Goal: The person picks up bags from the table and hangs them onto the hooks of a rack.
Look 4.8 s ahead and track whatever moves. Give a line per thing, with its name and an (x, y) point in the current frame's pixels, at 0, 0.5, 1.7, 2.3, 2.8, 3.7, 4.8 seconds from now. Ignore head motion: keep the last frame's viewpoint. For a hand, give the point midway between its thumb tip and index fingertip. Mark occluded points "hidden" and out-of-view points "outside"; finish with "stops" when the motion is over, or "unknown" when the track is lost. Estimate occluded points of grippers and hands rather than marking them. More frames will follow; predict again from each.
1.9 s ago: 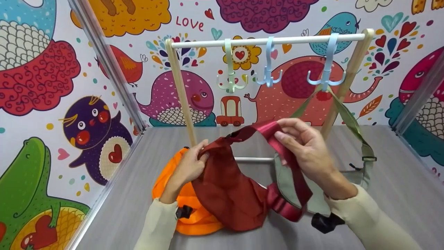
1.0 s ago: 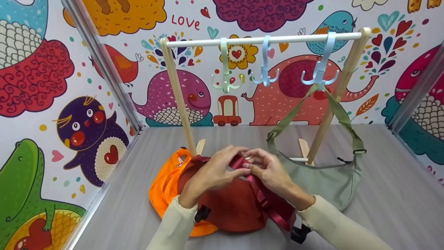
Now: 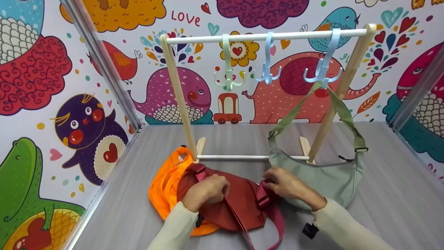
dark red shoulder bag: (232, 201) (231, 203) (231, 202) (232, 203) (247, 196) (259, 195) (252, 203)
left hand: (222, 201) (220, 206) (220, 205) (220, 198) (225, 190) (246, 175) (252, 151)
right hand: (266, 184) (267, 196) (268, 200) (274, 200) (295, 190) (306, 187) (251, 194)

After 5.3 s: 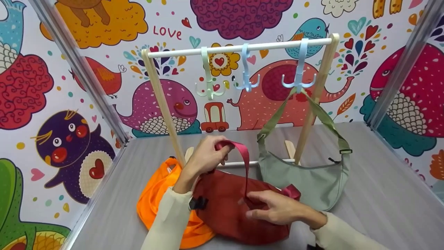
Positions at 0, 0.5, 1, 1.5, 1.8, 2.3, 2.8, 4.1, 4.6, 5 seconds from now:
dark red shoulder bag: (241, 207) (245, 207) (244, 205) (245, 207) (252, 207) (262, 191) (261, 189) (260, 191) stops
left hand: (232, 152) (225, 157) (224, 155) (226, 142) (228, 133) (230, 118) (230, 113) (233, 124) (239, 127) (239, 129)
right hand: (244, 211) (282, 177) (295, 152) (292, 126) (291, 111) (286, 87) (279, 84) (267, 108) (261, 114) (259, 115)

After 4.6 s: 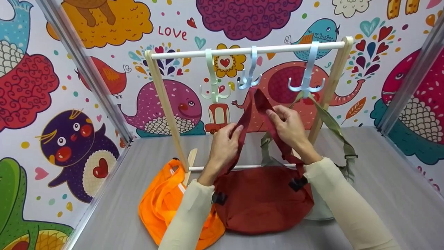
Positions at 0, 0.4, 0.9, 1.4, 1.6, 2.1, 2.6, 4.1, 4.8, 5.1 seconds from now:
dark red shoulder bag: (263, 199) (263, 199) (263, 206) (264, 215) (265, 219) (266, 225) (264, 208) stops
left hand: (243, 131) (244, 133) (244, 133) (241, 130) (239, 131) (234, 131) (223, 137) (204, 170) (196, 189) (195, 210)
right hand: (266, 117) (264, 118) (264, 119) (270, 119) (272, 118) (279, 119) (280, 123) (225, 182) (204, 222) (202, 228)

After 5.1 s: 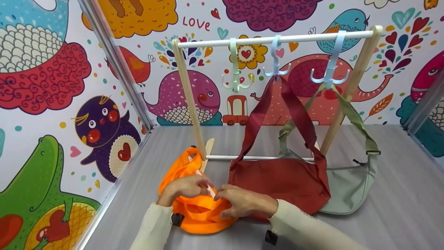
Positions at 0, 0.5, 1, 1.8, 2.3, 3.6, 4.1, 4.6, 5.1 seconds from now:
orange zippered bag: (196, 196) (195, 194) (197, 196) (197, 200) (207, 206) (212, 204) stops
left hand: (211, 195) (212, 214) (206, 213) (205, 217) (214, 224) (218, 223) (215, 220) (209, 220) (202, 219)
right hand: (217, 212) (219, 207) (226, 201) (225, 194) (241, 188) (253, 192) stops

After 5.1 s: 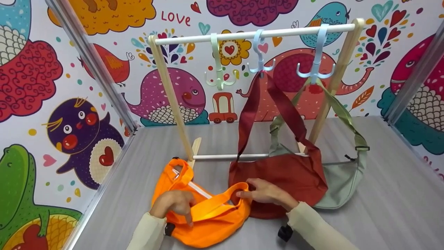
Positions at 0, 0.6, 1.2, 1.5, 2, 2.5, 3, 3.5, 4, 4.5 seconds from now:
orange zippered bag: (199, 210) (201, 211) (202, 212) (203, 212) (204, 213) (202, 215) (204, 217) (210, 217) (222, 211) (226, 203)
left hand: (191, 222) (203, 206) (210, 190) (214, 184) (220, 176) (214, 176) (202, 165) (193, 156) (189, 149) (190, 148)
right hand: (242, 192) (240, 191) (237, 176) (222, 173) (208, 172) (210, 166) (216, 153) (227, 135) (242, 121) (253, 112)

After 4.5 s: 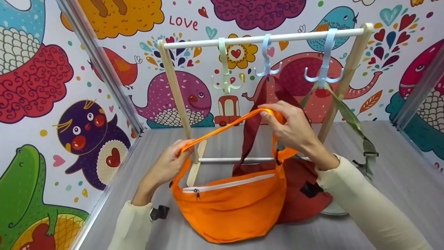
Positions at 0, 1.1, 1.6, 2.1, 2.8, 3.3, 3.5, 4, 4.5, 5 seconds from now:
orange zippered bag: (231, 206) (234, 200) (237, 195) (239, 193) (238, 186) (237, 184) (237, 185) (237, 190) stops
left hand: (196, 151) (196, 132) (196, 118) (201, 109) (199, 99) (199, 97) (198, 100) (202, 116) (205, 118) (213, 128)
right hand: (260, 116) (264, 105) (264, 96) (261, 90) (257, 80) (254, 78) (252, 82) (251, 94) (249, 103) (245, 110)

